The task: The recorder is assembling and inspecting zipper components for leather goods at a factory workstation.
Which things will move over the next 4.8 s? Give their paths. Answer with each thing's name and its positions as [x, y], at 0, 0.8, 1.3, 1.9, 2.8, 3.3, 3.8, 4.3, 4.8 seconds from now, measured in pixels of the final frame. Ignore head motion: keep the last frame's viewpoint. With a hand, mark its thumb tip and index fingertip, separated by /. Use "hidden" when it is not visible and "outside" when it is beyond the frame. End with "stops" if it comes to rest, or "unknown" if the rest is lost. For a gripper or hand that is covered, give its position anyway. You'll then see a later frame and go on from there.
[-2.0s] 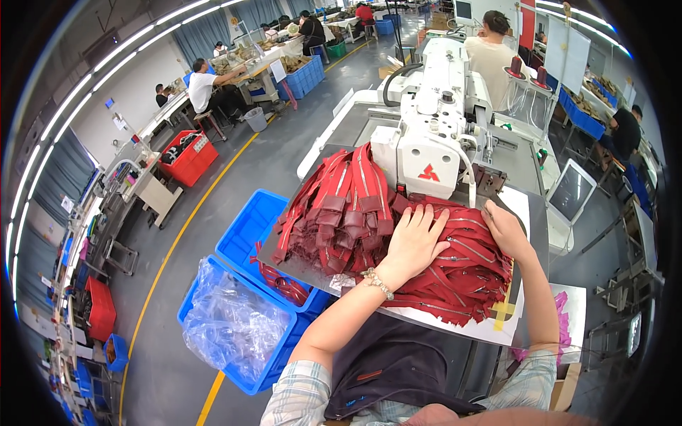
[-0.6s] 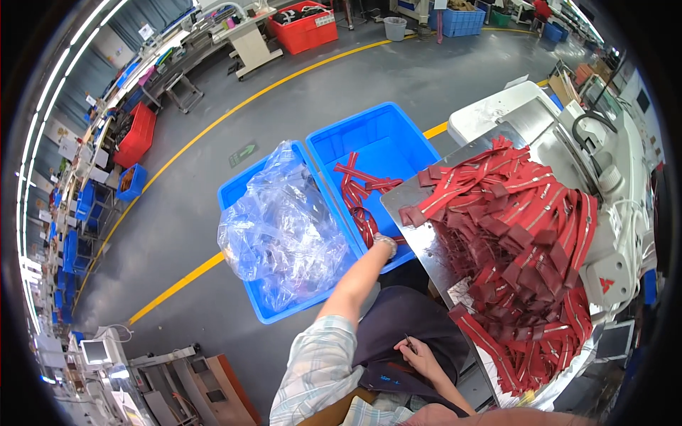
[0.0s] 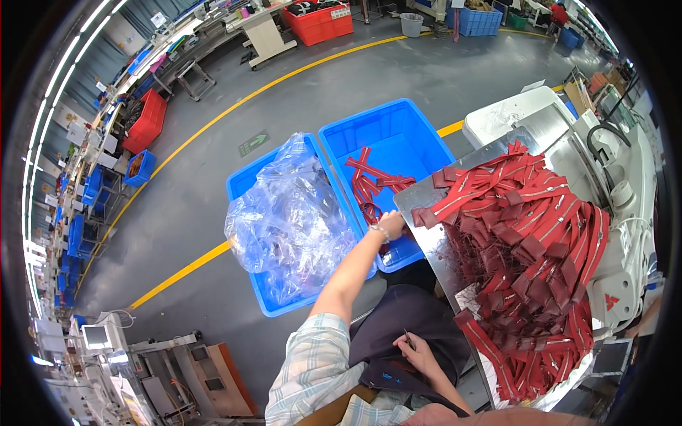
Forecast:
metal thread snips: [408, 339] [401, 322] [387, 311] [379, 327] hidden hidden hidden [409, 309] [512, 344]
red zipper with leather tabs: hidden [367, 318] hidden hidden [333, 342] [332, 335] [339, 325] [379, 349] [432, 377]
left hand: [403, 228]/[405, 222] [364, 322]/[368, 322] [364, 335]/[369, 333] [357, 356]/[354, 358] [360, 362]/[357, 360] [357, 356]/[353, 355] [355, 342]/[351, 340] [375, 321]/[385, 305] [445, 368]/[463, 365]
right hand: [400, 343]/[396, 344] [408, 322]/[397, 327] [391, 305]/[385, 315] [379, 322]/[376, 332] [373, 325]/[382, 330] [366, 321]/[373, 326] [366, 319]/[374, 322] [398, 308]/[400, 308] [442, 403]/[428, 392]

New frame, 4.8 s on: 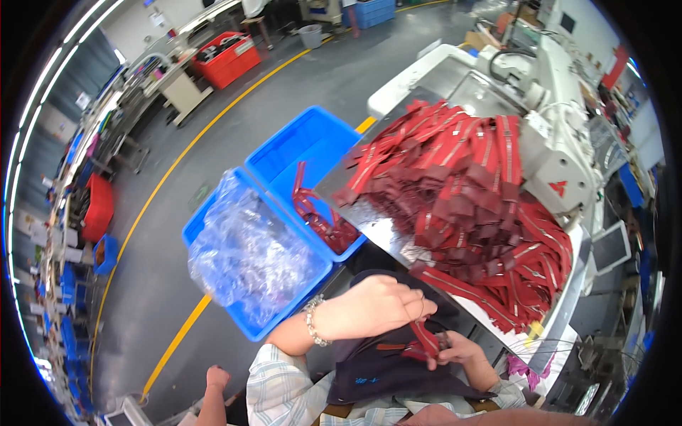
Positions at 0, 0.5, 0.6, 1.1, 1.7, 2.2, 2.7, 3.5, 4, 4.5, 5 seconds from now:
metal thread snips: [486, 277] [590, 256] [588, 263] [512, 294] [407, 317] [400, 322] [399, 315] [398, 304] [409, 315] [408, 312] [404, 296]
red zipper with leather tabs: [424, 339] [557, 236] hidden hidden hidden hidden hidden hidden hidden hidden hidden
bunch of red zippers: [322, 222] [322, 222] [322, 222] [322, 222] [322, 222] [272, 216] [325, 298] [363, 318] [365, 309] [378, 307] [376, 306]
left hand: [411, 314]/[429, 306] [450, 156]/[473, 134] [340, 148]/[349, 127] [340, 229]/[340, 226] [359, 235]/[359, 234] [355, 226]/[352, 223] [382, 307]/[384, 301] [382, 334]/[381, 325] [349, 292]/[351, 287] [354, 272]/[349, 266] [349, 279]/[345, 269]
right hand: [443, 357]/[425, 353] [579, 258]/[583, 246] [579, 257]/[583, 248] [432, 350]/[428, 351] [396, 320]/[394, 324] [390, 325]/[387, 328] [402, 300]/[392, 302] [397, 309]/[393, 314] [393, 325]/[397, 318] [399, 318]/[397, 319] [396, 303]/[393, 307]

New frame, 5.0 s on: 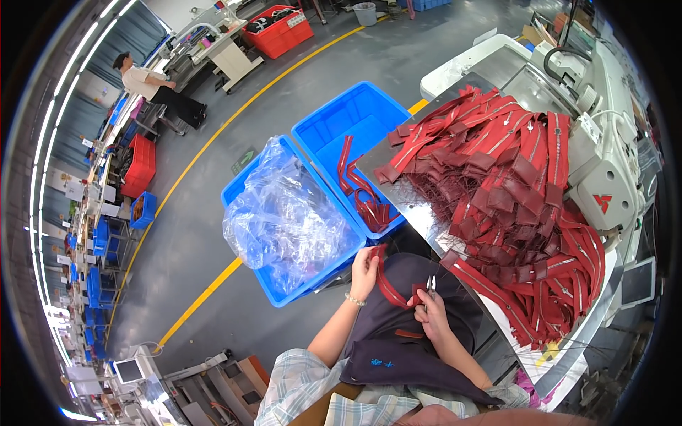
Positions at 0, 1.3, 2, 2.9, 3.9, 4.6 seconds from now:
metal thread snips: [430, 285] [420, 292] [391, 256] hidden [358, 319] [356, 320]
bunch of red zippers: [391, 291] [365, 287] hidden [338, 319] [325, 322] [328, 323]
left hand: [379, 259]/[377, 248] [383, 303]/[385, 305] [355, 368]/[353, 365] [325, 320]/[329, 330] [321, 327]/[326, 330] [324, 327]/[328, 331]
right hand: [422, 291]/[418, 295] [428, 286]/[413, 291] [383, 260]/[384, 261] [428, 331]/[433, 335] [354, 312]/[348, 318] [350, 312]/[347, 317]

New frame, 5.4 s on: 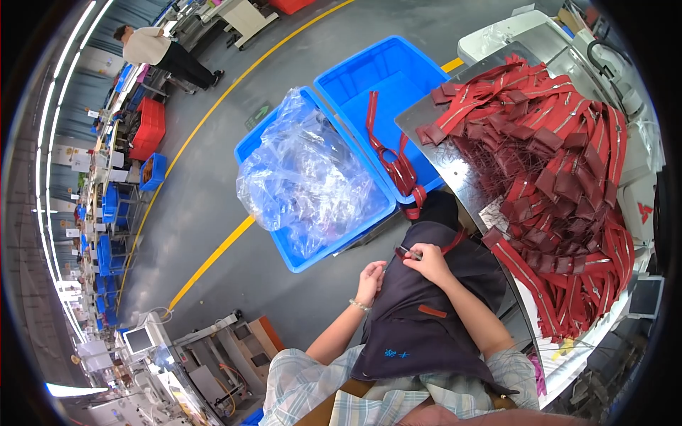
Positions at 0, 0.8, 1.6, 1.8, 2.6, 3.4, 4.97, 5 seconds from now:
metal thread snips: [410, 253] [409, 249] hidden hidden [438, 201] [455, 284] [415, 276] [415, 276]
bunch of red zippers: [442, 247] [413, 282] [412, 283] [412, 283] [416, 274] [430, 268] [414, 285] [414, 285]
left hand: [382, 266]/[385, 263] [384, 261]/[388, 267] [390, 268]/[392, 271] [387, 265]/[390, 270] [387, 234]/[389, 244] [418, 257]/[423, 259] [410, 313]/[411, 316] [410, 312]/[411, 316]
right hand: [408, 261]/[411, 254] [410, 244]/[408, 253] [397, 247]/[397, 256] [400, 245]/[401, 252] [422, 202]/[433, 201] [460, 272]/[453, 276] [418, 274]/[425, 281] [417, 274]/[425, 282]

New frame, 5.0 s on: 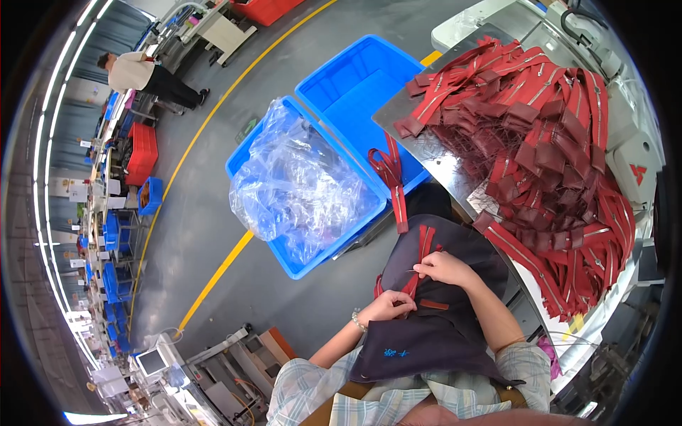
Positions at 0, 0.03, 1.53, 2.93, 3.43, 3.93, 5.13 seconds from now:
metal thread snips: [413, 271] [414, 270] [445, 255] [436, 265] [420, 253] hidden [515, 316]
bunch of red zippers: [413, 279] [413, 279] [411, 268] [411, 270] [409, 271] [411, 268] [477, 285]
left hand: [413, 307]/[414, 311] [413, 307]/[414, 311] [399, 234]/[400, 231] [413, 284]/[416, 297] [418, 289]/[418, 300] [421, 287]/[417, 298] [513, 208]/[503, 250]
right hand: [416, 268]/[424, 275] [415, 268]/[424, 275] [435, 270]/[431, 259] [441, 255]/[429, 268] [421, 250]/[422, 262] [418, 241]/[427, 242] [513, 314]/[483, 323]

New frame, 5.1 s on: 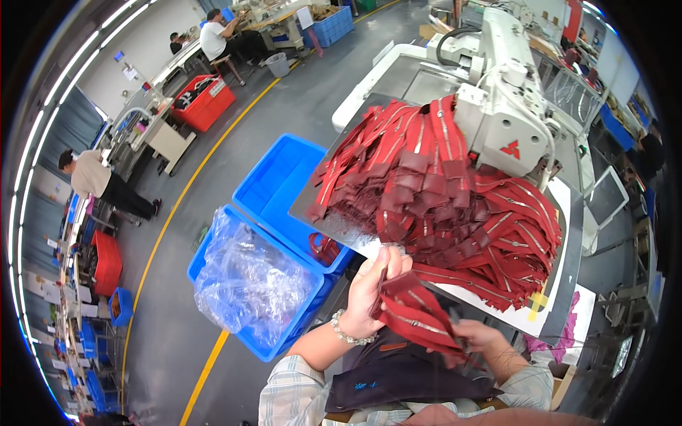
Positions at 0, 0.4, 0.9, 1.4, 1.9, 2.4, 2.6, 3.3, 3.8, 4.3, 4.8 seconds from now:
metal thread snips: [458, 325] [566, 205] hidden hidden hidden hidden hidden [399, 308] [418, 305] [546, 263] [580, 220]
bunch of red zippers: [420, 316] [519, 197] [507, 210] [507, 210] hidden hidden hidden hidden hidden hidden hidden
red zipper with leather tabs: hidden hidden hidden [318, 252] [336, 244] [332, 245] [322, 228] [374, 329] [394, 287] [506, 250] [513, 219]
left hand: [381, 244]/[386, 277] [490, 130]/[501, 146] [374, 155]/[397, 127] [290, 238]/[294, 235] [340, 237]/[338, 237] [319, 220]/[320, 223] [317, 203]/[321, 209] [372, 305]/[376, 295] [406, 300]/[415, 275] [487, 229]/[487, 224] [257, 156]/[257, 154]
right hand: [452, 324]/[432, 343] [559, 208]/[553, 208] [569, 196]/[558, 191] [446, 335]/[441, 349] [396, 320]/[396, 327] [385, 314]/[386, 321] [386, 307]/[387, 315] [399, 318]/[377, 327] [410, 319]/[396, 295] [537, 276]/[536, 253] [568, 216]/[571, 205]

